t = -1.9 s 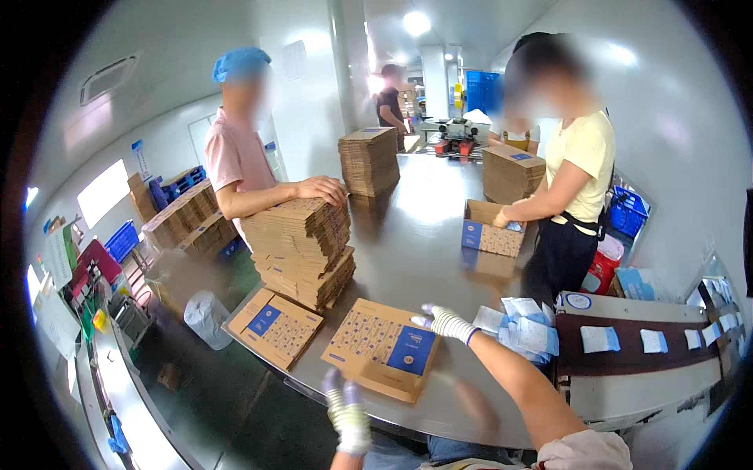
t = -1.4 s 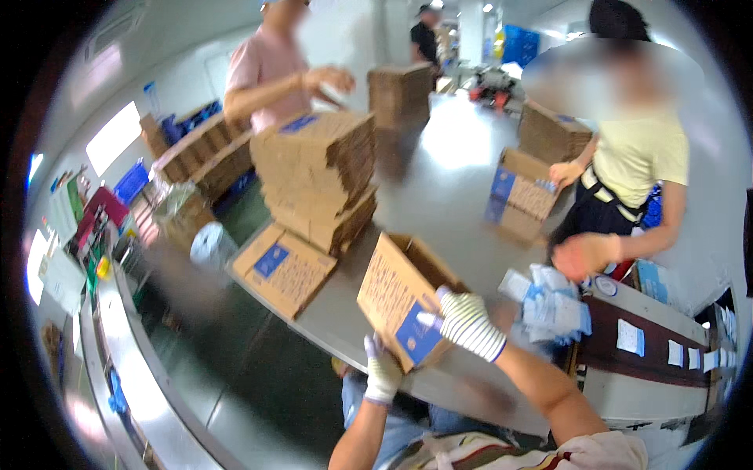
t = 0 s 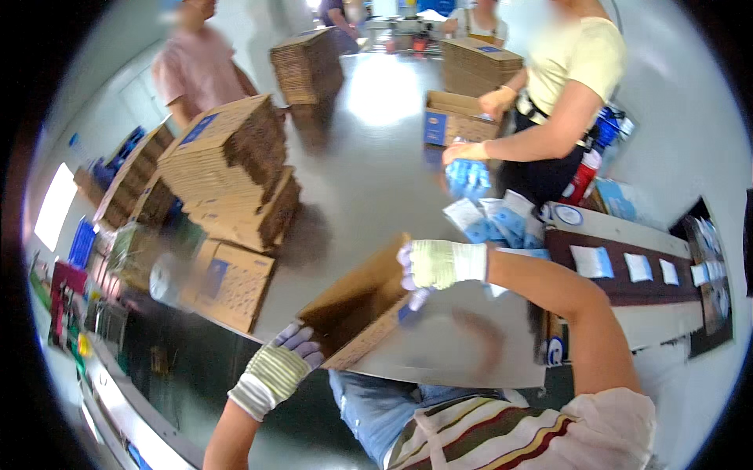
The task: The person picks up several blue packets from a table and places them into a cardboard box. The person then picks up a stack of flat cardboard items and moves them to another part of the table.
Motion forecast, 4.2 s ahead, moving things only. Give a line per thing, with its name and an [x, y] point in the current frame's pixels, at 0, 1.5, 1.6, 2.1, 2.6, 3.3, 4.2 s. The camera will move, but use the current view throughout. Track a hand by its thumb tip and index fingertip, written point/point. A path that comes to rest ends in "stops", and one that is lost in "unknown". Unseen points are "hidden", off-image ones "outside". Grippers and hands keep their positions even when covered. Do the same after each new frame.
brown cardboard box with blue label: [356, 308] [323, 301] [328, 299] [330, 296] [324, 293] [313, 294] [319, 276]
bunch of blue and white packets: hidden [431, 318] [436, 321] [444, 362] [470, 308] [467, 323] [345, 336]
left hand: [309, 366]/[317, 356] [364, 359]/[347, 355] [363, 359]/[349, 350] [375, 356]/[357, 349] [378, 350]/[363, 342] [360, 347]/[354, 336] [338, 286]/[331, 288]
right hand: [418, 304]/[420, 280] [440, 330]/[431, 299] [444, 322]/[434, 290] [461, 354]/[452, 332] [479, 317]/[471, 279] [459, 344]/[451, 309] [365, 342]/[349, 301]

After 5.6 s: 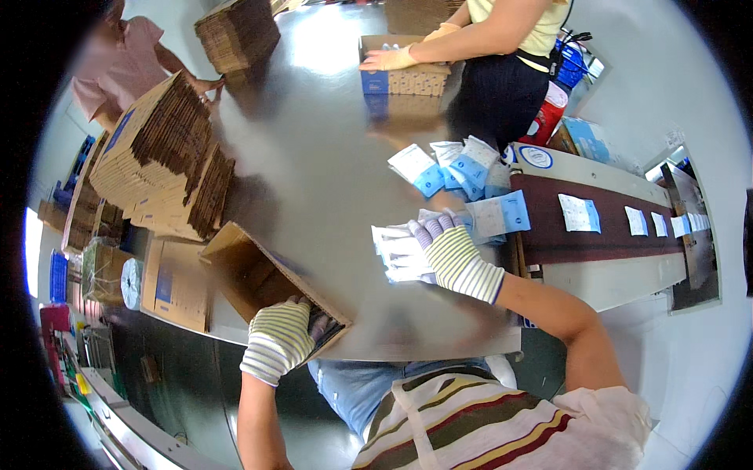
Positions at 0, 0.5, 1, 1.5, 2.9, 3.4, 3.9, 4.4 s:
brown cardboard box with blue label: [271, 286] [267, 287] [280, 286] [282, 303] [292, 319] [267, 304] [294, 304] [292, 310]
bunch of blue and white packets: [318, 325] [319, 327] hidden hidden [318, 367] stops
bunch of blue and white packets: [406, 253] [399, 268] [408, 249] [388, 286] [263, 303] [275, 327] [305, 340] [308, 344]
left hand: [323, 321]/[303, 307] [324, 321]/[304, 310] [316, 326]/[300, 318] [317, 334]/[302, 324] [247, 277]/[246, 260] [286, 292]/[283, 288] [303, 317]/[291, 294] [301, 314]/[290, 292]
right hand: [421, 267]/[416, 222] [405, 275]/[400, 241] [408, 265]/[391, 231] [386, 286]/[374, 269] [262, 287]/[272, 277] [311, 379]/[304, 368] [501, 192]/[498, 175] [482, 256]/[461, 221]

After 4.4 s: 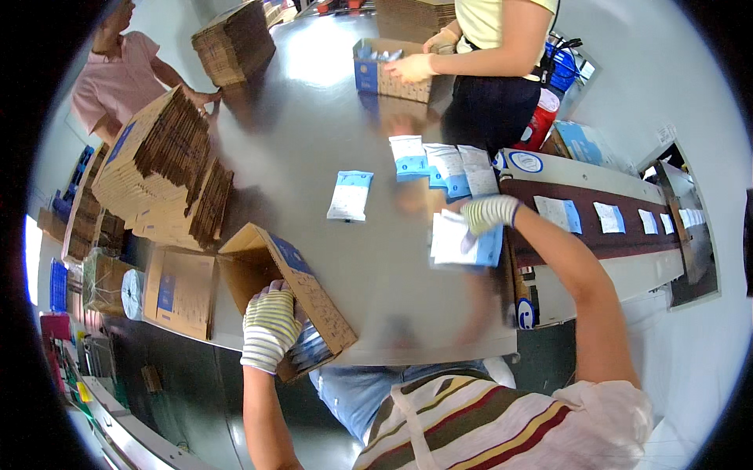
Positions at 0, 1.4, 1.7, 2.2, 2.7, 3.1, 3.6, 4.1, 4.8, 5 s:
brown cardboard box with blue label: [288, 300] [296, 285] [284, 126] [275, 39] stops
brown cardboard box with blue label: [180, 291] [180, 291] [180, 291] [182, 288] [162, 288] [289, 306] [289, 295] [288, 285] [265, 281] [277, 308]
bunch of blue and white packets: [465, 240] [256, 277] [241, 126] hidden hidden hidden hidden hidden hidden hidden
left hand: [298, 308]/[288, 289] [322, 305]/[312, 297] [216, 305]/[203, 283] [218, 317]/[201, 305] [172, 404]/[159, 394] [214, 329]/[200, 318] [246, 327]/[214, 299] [279, 283]/[271, 302] [284, 333]/[266, 310] [311, 347]/[307, 324]
right hand: [463, 253]/[445, 223] [328, 381]/[301, 370] [274, 163]/[260, 134] [342, 324]/[330, 299] [294, 239]/[301, 183] [355, 226]/[356, 230] [333, 257]/[332, 226] [319, 267]/[329, 251] [262, 308]/[268, 254] [280, 342]/[265, 307]

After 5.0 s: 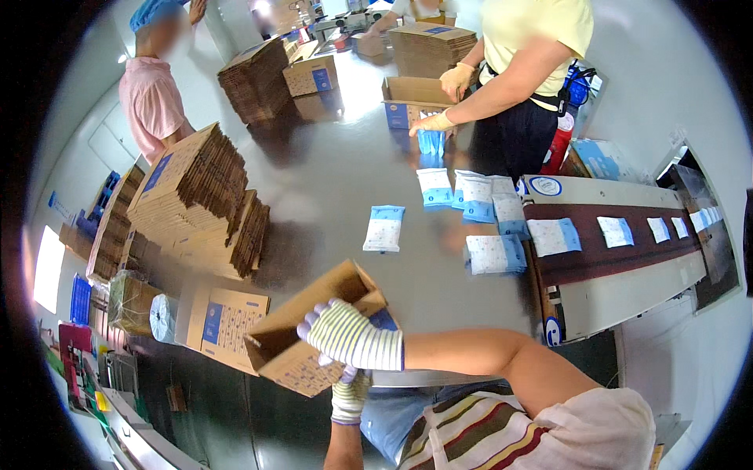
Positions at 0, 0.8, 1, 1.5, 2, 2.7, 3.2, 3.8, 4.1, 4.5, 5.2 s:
brown cardboard box with blue label: [320, 329] [320, 304] [320, 303] [288, 322] [248, 336] [296, 316] [296, 326] [309, 313] [308, 313] stops
bunch of blue and white packets: [495, 254] [495, 254] [496, 262] [385, 307] [306, 331] [337, 363] [354, 367] [363, 355] stops
single blue and white packet: [384, 228] [384, 228] [384, 228] [384, 228] [384, 228] [384, 228] [386, 261] [406, 305] [418, 306] [422, 311] [424, 317]
left hand: [351, 366]/[346, 346] [348, 375]/[332, 367] [359, 368]/[341, 359] [372, 356]/[364, 341] [353, 344]/[348, 333] [345, 340]/[337, 330] [354, 349]/[341, 353] [363, 339]/[351, 341] stops
right hand: [324, 359]/[310, 327] [484, 228]/[475, 211] [499, 269]/[487, 243] [415, 314]/[398, 277] [347, 339]/[327, 306] [361, 372]/[336, 340] [361, 289]/[370, 278] [419, 305]/[415, 284] [441, 297]/[434, 298] [455, 308]/[446, 293] [459, 319]/[449, 298]

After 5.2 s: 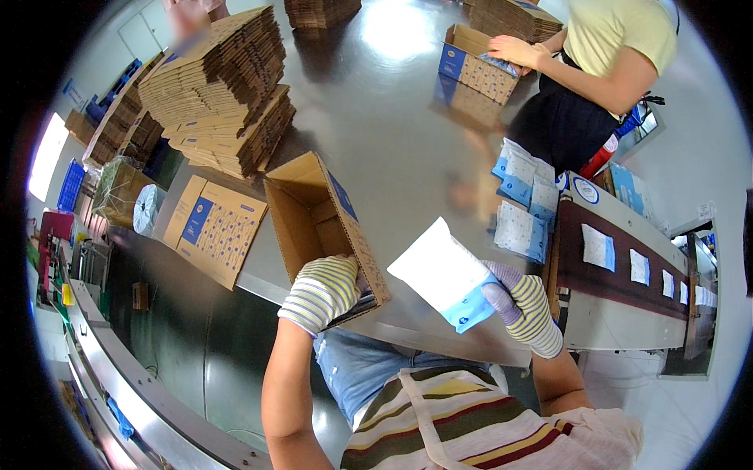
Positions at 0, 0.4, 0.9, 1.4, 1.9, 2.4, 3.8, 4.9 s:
brown cardboard box with blue label: [325, 235] [324, 233] [326, 237] [329, 236] [334, 241] [325, 243] [328, 239] [352, 229]
bunch of blue and white packets: [364, 296] [354, 305] [352, 308] [352, 310] hidden hidden [358, 304] [367, 313]
single blue and white packet: [446, 275] [433, 292] [468, 294] [445, 319] [453, 299] [457, 313] hidden hidden
bunch of blue and white packets: hidden hidden hidden hidden [534, 236] [534, 236] [490, 275] [345, 204]
left hand: [362, 278]/[348, 276] [355, 283]/[342, 278] [357, 282]/[341, 279] [353, 287]/[339, 281] [354, 286]/[342, 280] [337, 290]/[330, 278] [357, 287]/[343, 284] [364, 200]/[356, 200]
right hand: [486, 289]/[477, 263] [467, 305]/[461, 282] [494, 298]/[488, 278] [464, 316]/[458, 302] [448, 308]/[464, 271] [455, 315]/[456, 293] [485, 297]/[482, 258] [357, 229]/[350, 201]

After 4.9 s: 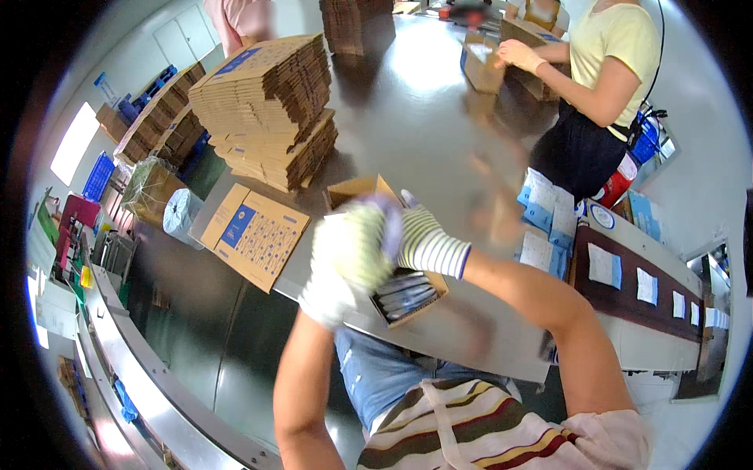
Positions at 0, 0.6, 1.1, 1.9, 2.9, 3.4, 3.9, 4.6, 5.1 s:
brown cardboard box with blue label: [382, 247] [345, 254] [359, 268] [356, 265] [384, 258] [411, 112] [398, 24] stops
flat cardboard box with blue label: [254, 235] [254, 235] [254, 235] [254, 235] [254, 235] [254, 235] [237, 236] [273, 288] [350, 296]
bunch of blue and white packets: [379, 223] [361, 284] [377, 300] [385, 303] [401, 300] hidden hidden hidden hidden
bunch of blue and white packets: [544, 256] [544, 256] [544, 256] [506, 294] [369, 233] [412, 93] hidden hidden hidden
left hand: [400, 217]/[392, 217] [367, 263]/[364, 262] [382, 276]/[369, 262] [385, 277]/[374, 262] [410, 282]/[397, 270] [348, 210]/[352, 187] [305, 241]/[294, 216] [306, 329]/[307, 303] [274, 294]/[242, 280]
right hand: [387, 247]/[381, 222] [382, 338]/[378, 329] [510, 272]/[509, 255] [504, 310]/[508, 280] [392, 260]/[390, 208] [410, 145]/[405, 123] [384, 275]/[386, 245] [396, 260]/[398, 241] [462, 235]/[466, 211]

